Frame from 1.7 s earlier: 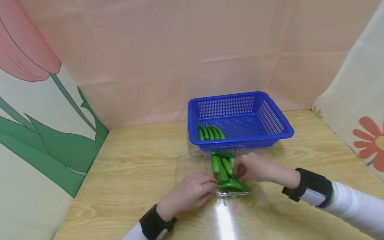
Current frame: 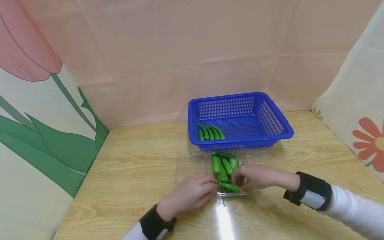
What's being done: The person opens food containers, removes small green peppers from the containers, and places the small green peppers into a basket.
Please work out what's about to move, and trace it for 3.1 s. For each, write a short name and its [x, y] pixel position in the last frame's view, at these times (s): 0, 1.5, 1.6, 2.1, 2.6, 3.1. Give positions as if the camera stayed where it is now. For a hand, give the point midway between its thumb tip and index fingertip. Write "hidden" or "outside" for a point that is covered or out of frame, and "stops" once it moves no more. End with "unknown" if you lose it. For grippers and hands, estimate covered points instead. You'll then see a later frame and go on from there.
slender green pepper: [232, 187] [235, 180] [235, 179] [235, 164] [233, 147] hidden
right hand: [249, 189] [245, 182] [245, 180] [245, 166] [243, 148] unknown

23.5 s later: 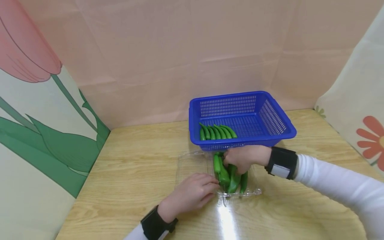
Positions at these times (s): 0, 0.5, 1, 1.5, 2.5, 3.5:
large wide green pepper: [235, 175] [235, 176] [235, 175] [238, 172] [236, 159] [230, 124]
right hand: [244, 172] [244, 172] [245, 172] [251, 168] [251, 160] [240, 125]

